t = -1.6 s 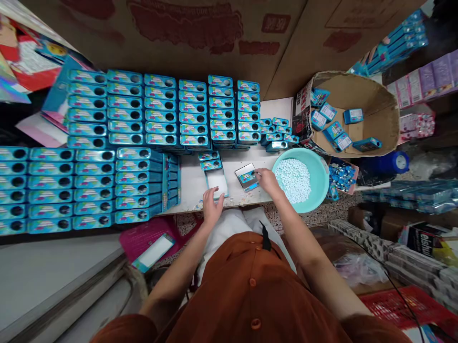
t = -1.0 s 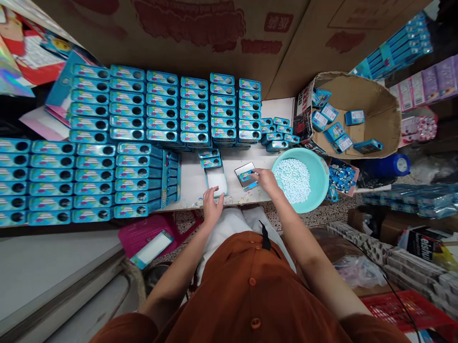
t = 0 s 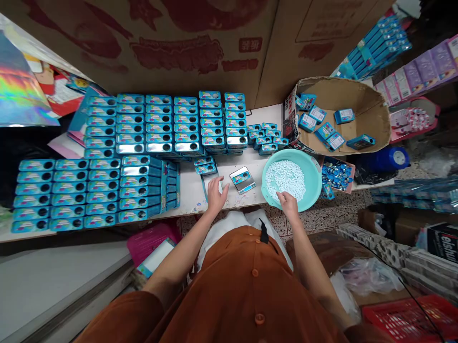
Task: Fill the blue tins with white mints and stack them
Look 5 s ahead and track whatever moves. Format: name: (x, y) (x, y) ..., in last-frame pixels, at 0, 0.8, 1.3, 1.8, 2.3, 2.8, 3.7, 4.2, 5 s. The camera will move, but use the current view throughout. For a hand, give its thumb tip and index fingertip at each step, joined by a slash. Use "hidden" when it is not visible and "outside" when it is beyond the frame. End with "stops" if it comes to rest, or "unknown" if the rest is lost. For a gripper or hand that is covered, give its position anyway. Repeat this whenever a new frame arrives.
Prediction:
blue mint tin: (242, 178) (242, 178) (242, 178) (242, 178) (245, 176) (210, 180) (209, 174) stops
blue mint tin: (268, 149) (268, 149) (268, 149) (268, 149) (268, 149) (268, 149) (268, 149) (263, 153) (256, 161)
left hand: (228, 185)/(225, 178) (230, 187)/(226, 180) (234, 184)/(231, 177) (239, 182)/(235, 174) (243, 182)/(246, 175) (207, 186)/(210, 176) (236, 181)/(238, 170) unknown
right hand: (278, 193)/(281, 202) (244, 175)/(243, 175) (278, 185)/(277, 186) (285, 199)/(282, 198) (279, 195)/(277, 195) (273, 194)/(271, 194) (283, 195)/(279, 200) unknown

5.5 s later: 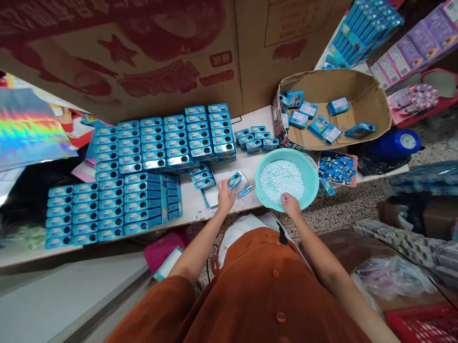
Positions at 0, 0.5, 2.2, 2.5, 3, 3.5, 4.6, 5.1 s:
handful of white mints: hidden hidden hidden hidden hidden (292, 193) (269, 184) (247, 170)

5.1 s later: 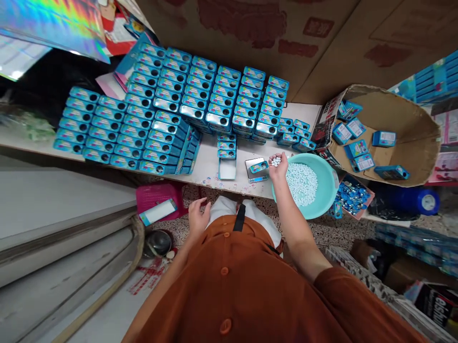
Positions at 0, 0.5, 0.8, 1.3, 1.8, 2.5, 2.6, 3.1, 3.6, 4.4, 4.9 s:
left hand: (209, 204)/(208, 200) (206, 205)/(205, 201) (206, 205)/(205, 202) (209, 205)/(208, 201) (211, 204)/(209, 201) (207, 205)/(206, 202) (207, 205)/(206, 202) (205, 206)/(205, 203) (207, 205)/(206, 201) (256, 171)/(256, 167) (271, 175)/(270, 172)
right hand: (284, 152)/(279, 156) (281, 150)/(273, 156) (280, 150)/(273, 156) (284, 155)/(280, 157) (291, 157)/(286, 160) (283, 154)/(271, 158) (283, 154)/(270, 158) (282, 154)/(269, 158) (300, 165)/(288, 166) (293, 195)/(289, 197) (297, 197)/(292, 198)

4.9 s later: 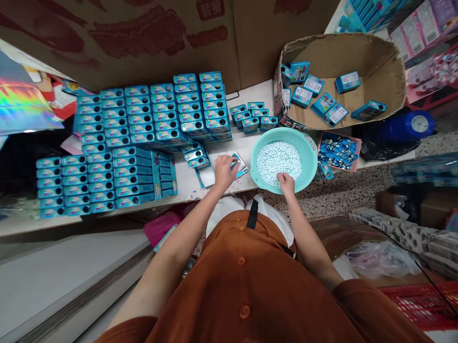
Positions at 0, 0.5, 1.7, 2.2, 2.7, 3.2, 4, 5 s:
blue mint tin: (234, 163) (231, 161) (202, 175) (202, 170) (202, 165) (200, 168) stops
blue mint tin: (250, 124) (250, 124) (250, 124) (250, 124) (250, 124) (251, 123) (239, 141) (230, 161)
left hand: (240, 164)/(239, 161) (231, 165)/(223, 156) (194, 173)/(202, 166) unknown

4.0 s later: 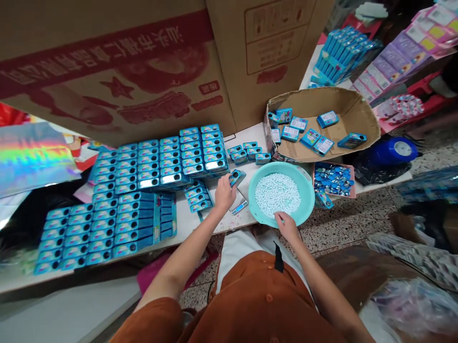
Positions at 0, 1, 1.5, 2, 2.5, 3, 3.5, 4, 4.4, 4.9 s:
blue mint tin: (236, 178) (229, 197) stops
handful of white mints: hidden hidden hidden hidden hidden (245, 186) (231, 187) (229, 187) (228, 187) (232, 188)
left hand: (235, 185)/(232, 174) (227, 236)/(214, 223) (228, 236)/(218, 224) (228, 232)/(218, 221) (227, 238)/(219, 227) (215, 243)/(210, 234) (205, 253)/(199, 245) (200, 250)/(195, 242) stops
right hand: (277, 215)/(272, 215) (279, 212)/(276, 213) (276, 215)/(274, 216) (263, 208)/(266, 204) (268, 197)/(269, 205) (247, 179)/(244, 182) (237, 175)/(234, 184) (237, 175)/(232, 185) (235, 175)/(231, 186) (241, 175)/(237, 186)

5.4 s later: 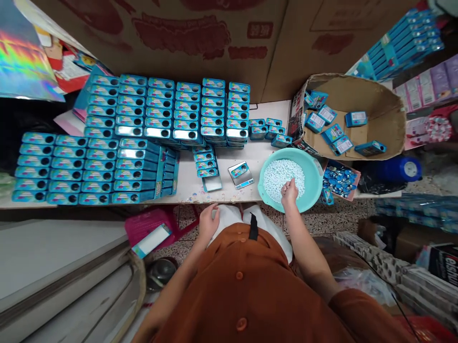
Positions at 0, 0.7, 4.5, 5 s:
left hand: (219, 210)/(218, 205) (230, 207)/(231, 203) unknown
right hand: (294, 177)/(289, 186) (280, 178)/(277, 180) unknown

